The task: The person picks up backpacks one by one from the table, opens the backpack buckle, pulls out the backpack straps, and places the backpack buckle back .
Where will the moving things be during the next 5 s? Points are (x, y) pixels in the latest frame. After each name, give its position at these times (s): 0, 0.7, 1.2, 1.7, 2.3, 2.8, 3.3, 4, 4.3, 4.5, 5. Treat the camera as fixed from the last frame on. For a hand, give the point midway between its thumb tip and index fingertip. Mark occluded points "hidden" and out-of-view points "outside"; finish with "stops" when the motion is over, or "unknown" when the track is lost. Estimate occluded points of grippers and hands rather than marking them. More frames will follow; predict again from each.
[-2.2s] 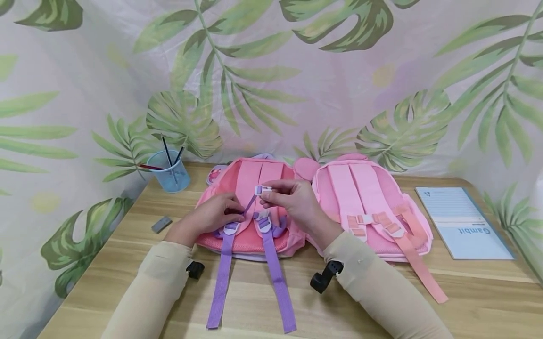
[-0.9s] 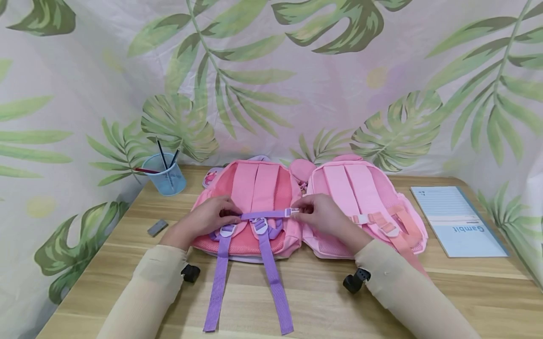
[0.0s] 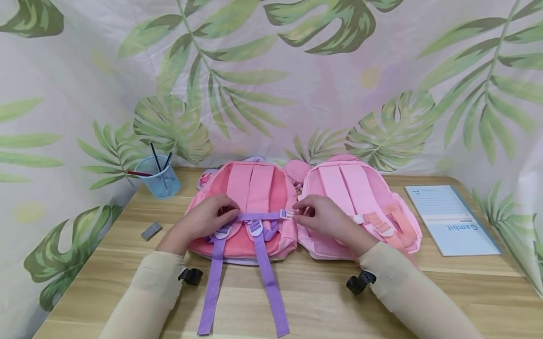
left hand: (230, 212) (273, 205) (309, 211) (328, 214) (339, 219) stops
right hand: (284, 213) (325, 205) (352, 211) (357, 216) (349, 218) (348, 219) (349, 219) (353, 218) (354, 217) (352, 216) (356, 210)

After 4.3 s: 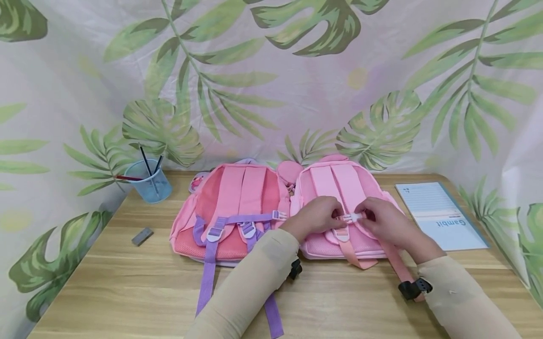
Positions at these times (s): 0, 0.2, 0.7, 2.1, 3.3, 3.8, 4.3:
peach chest strap with white buckle: (344, 218) (345, 218) (345, 218) (346, 217) (346, 209) stops
left hand: (332, 221) (332, 221) (332, 221) (332, 220) (332, 211) (332, 207) (331, 205)

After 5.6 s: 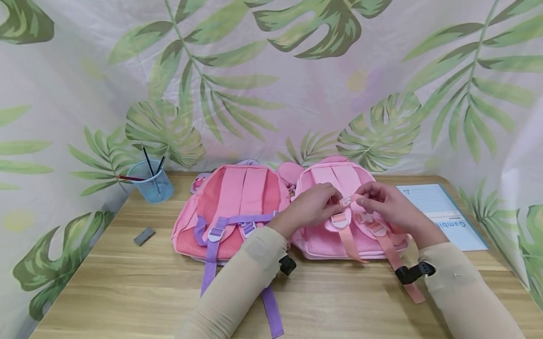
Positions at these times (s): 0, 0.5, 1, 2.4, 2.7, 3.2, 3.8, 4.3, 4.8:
right hand: (345, 199) (344, 203) (340, 201) (338, 203) (341, 205) (338, 203) (337, 208) (336, 205) (341, 203)

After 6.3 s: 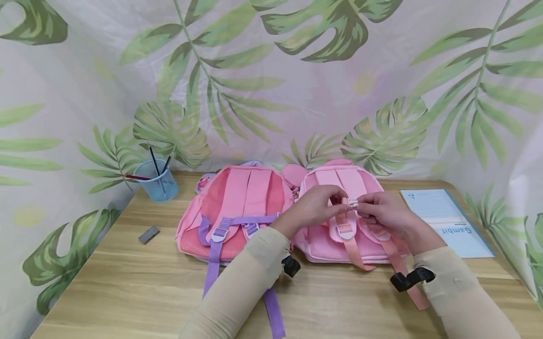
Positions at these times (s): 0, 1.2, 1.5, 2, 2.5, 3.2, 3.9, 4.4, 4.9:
left hand: (337, 205) (337, 207) (338, 208) (337, 216) (336, 219) (340, 207) stops
right hand: (343, 208) (349, 203) (345, 206) (348, 205) (351, 201) (352, 201) (354, 204) (350, 207) (349, 205)

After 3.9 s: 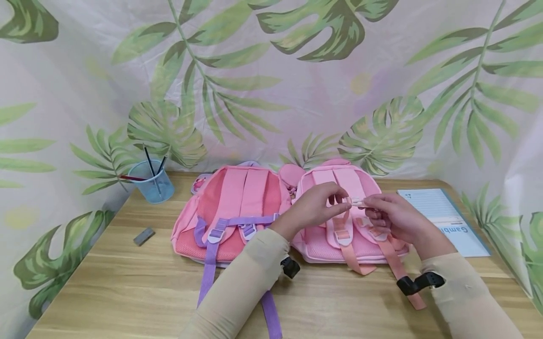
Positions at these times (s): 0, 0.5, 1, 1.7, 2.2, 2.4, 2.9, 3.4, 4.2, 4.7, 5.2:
left hand: (337, 203) (337, 203) (337, 204) (335, 204) (336, 205) (336, 205) (335, 212) (334, 221) (333, 225) (341, 199) (340, 200)

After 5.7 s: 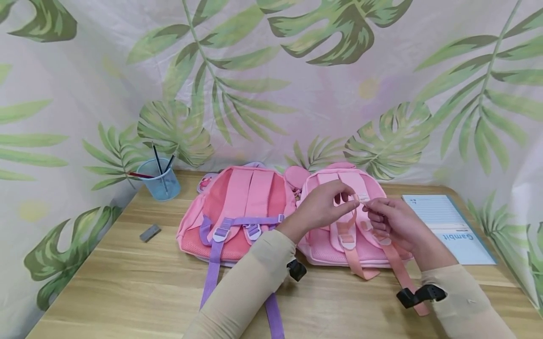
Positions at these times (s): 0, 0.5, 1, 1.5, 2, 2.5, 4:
left hand: (344, 201) (345, 201) (346, 205) (345, 206) (343, 206) (345, 208) (337, 230)
right hand: (352, 207) (351, 205) (349, 206) (352, 209) (355, 202) (352, 203) (362, 196)

